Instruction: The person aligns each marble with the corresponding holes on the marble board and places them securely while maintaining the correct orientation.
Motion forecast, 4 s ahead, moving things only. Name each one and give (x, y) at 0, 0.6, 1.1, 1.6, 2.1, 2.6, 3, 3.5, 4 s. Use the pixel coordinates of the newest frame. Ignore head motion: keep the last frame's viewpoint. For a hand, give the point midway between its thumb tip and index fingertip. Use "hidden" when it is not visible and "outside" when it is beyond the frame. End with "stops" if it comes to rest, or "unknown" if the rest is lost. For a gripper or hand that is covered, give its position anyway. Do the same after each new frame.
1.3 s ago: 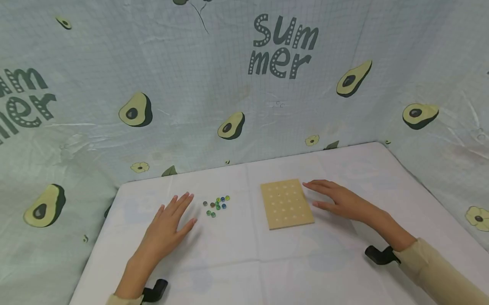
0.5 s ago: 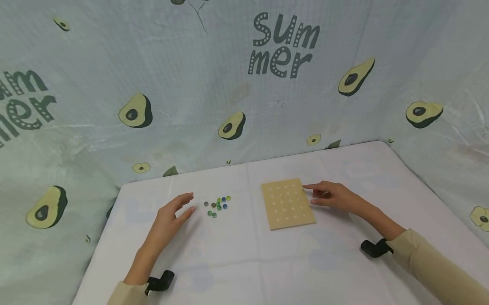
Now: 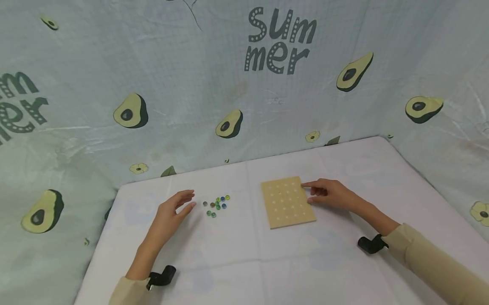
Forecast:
dark gray glass marble: (205, 203) (205, 203) (205, 203) (205, 203) (205, 202) (203, 199) (203, 196) (209, 193) (218, 191)
left hand: (192, 198) (196, 200) (201, 203) (203, 203) (202, 203) (201, 200) (202, 198) (207, 194) (216, 192)

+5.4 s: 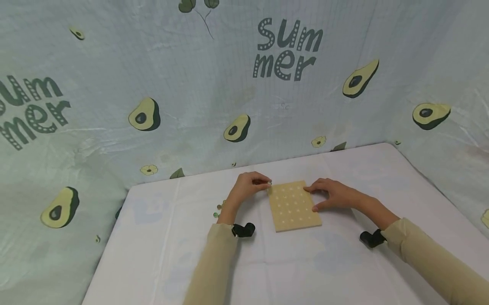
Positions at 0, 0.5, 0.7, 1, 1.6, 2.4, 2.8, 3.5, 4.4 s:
dark gray glass marble: (270, 183) (274, 184) (274, 186) (275, 189) stops
left hand: (267, 184) (271, 186) (272, 187) (273, 189) (274, 191) (253, 186) (232, 191) (212, 208) (212, 214)

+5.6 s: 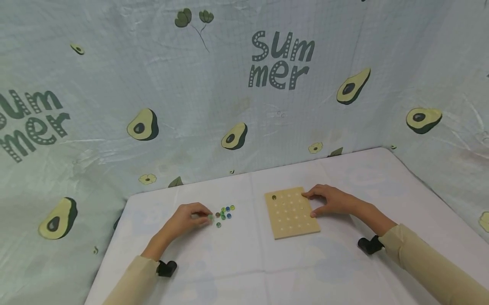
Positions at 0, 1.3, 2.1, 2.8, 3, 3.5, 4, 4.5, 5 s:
green glass marble: (210, 217) (217, 204) (240, 199) (256, 197) (258, 196) (267, 189) (276, 181) (278, 191) (281, 194)
left hand: (208, 218) (215, 206) (239, 201) (255, 200) (257, 198) (265, 190) (274, 182) (277, 192) (279, 194)

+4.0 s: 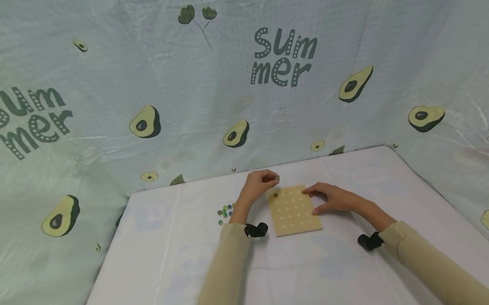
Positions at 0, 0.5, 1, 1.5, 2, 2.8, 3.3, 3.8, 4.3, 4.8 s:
green glass marble: (277, 179) (280, 189) (283, 192) stops
left hand: (276, 180) (279, 190) (281, 192) (279, 190) (265, 184) (222, 198) (217, 216) (218, 223) stops

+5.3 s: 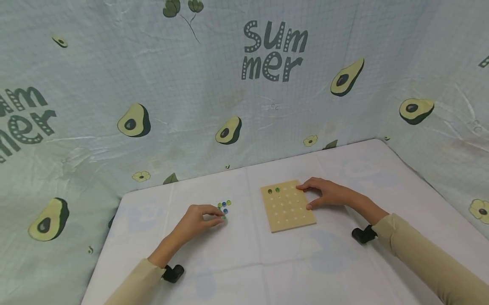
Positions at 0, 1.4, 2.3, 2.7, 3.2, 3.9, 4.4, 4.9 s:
teal glass marble: (224, 217) (244, 203) (250, 198) (252, 197) (255, 193) (273, 179) (283, 175) (284, 179)
left hand: (221, 219) (241, 205) (247, 199) (249, 199) (253, 194) (270, 180) (281, 176) (281, 180)

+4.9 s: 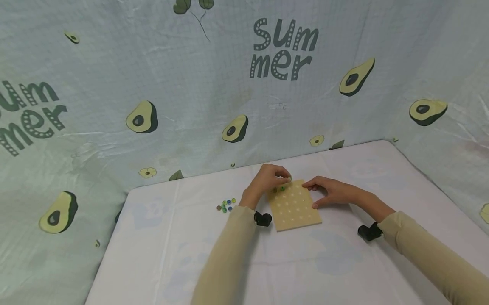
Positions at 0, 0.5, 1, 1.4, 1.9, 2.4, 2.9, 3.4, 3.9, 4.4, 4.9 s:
left hand: (287, 179) (287, 185) (288, 186) (284, 179) (249, 182) (227, 191) (213, 201) (213, 205) stops

